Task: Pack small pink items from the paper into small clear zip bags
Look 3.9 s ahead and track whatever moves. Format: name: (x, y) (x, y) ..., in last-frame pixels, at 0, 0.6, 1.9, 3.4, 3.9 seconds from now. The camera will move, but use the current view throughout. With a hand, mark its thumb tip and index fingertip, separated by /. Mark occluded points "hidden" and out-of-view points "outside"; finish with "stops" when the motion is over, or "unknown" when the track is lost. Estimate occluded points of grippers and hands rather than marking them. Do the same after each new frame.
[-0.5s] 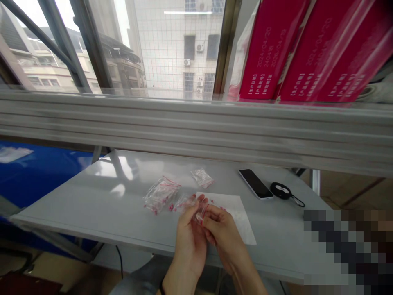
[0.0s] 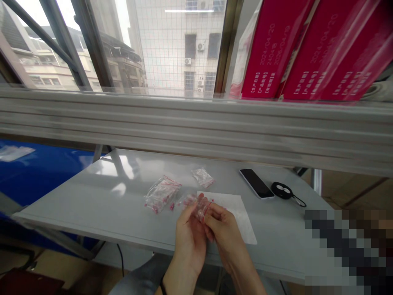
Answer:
small clear zip bag: (193, 206) (194, 206) (199, 204) (207, 203) (207, 204)
left hand: (198, 201)/(200, 198) (205, 205)/(203, 205) (206, 206)/(205, 205) (195, 196)/(193, 208) (194, 196)/(191, 208)
right hand: (199, 218)/(197, 217) (201, 217)/(200, 217) (205, 212)/(204, 215) (217, 204)/(215, 195) (216, 205)/(213, 196)

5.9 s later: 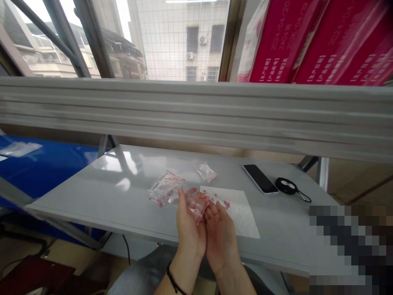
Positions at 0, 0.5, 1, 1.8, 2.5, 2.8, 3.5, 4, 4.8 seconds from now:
small clear zip bag: (193, 202) (204, 201) (201, 200) (184, 201) (210, 214) (203, 207) (208, 172) hidden hidden
left hand: (181, 189)/(194, 190) (206, 188)/(214, 198) (201, 185)/(208, 192) (182, 188)/(186, 190) (213, 203)/(213, 202) (205, 197)/(205, 194) (200, 165)/(194, 164) (174, 187)/(167, 178) (164, 180)/(161, 168)
right hand: (214, 200)/(206, 197) (217, 203)/(213, 196) (219, 203)/(211, 195) (250, 189)/(248, 185) (240, 187)/(236, 184) (238, 186)/(232, 183) (246, 183)/(238, 185) (251, 190)/(243, 191) (244, 192)/(234, 195)

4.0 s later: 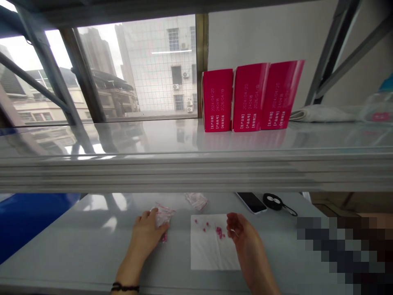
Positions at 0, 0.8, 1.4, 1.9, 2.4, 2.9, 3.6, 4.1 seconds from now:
small clear zip bag: hidden (156, 220) (193, 255) (195, 253) (213, 232) (211, 233) (207, 236) (209, 230)
left hand: (164, 222)/(158, 211) (153, 215)/(150, 201) (195, 252)/(202, 230) (194, 249)/(200, 238) (211, 240)/(215, 236) (206, 236)/(212, 248) (202, 235)/(205, 247) (205, 235)/(207, 252)
right hand: (237, 214)/(231, 216) (230, 217)/(222, 222) (199, 248)/(198, 259) (199, 254)/(204, 268) (211, 241)/(210, 245) (206, 244)/(211, 256) (211, 234)/(215, 243) (212, 239)/(208, 248)

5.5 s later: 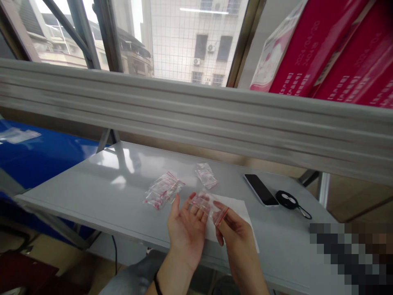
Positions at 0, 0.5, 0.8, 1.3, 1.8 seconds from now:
small clear zip bag: (207, 206) (210, 208) (217, 212) (220, 216) (222, 209)
left hand: (181, 194)/(193, 194) (192, 196)/(197, 196) (204, 201)/(204, 202) (209, 201)/(207, 206) (203, 199)/(205, 202)
right hand: (212, 214)/(207, 205) (214, 214)/(210, 207) (226, 214)/(218, 209) (228, 215)/(218, 211) (232, 210)/(228, 201)

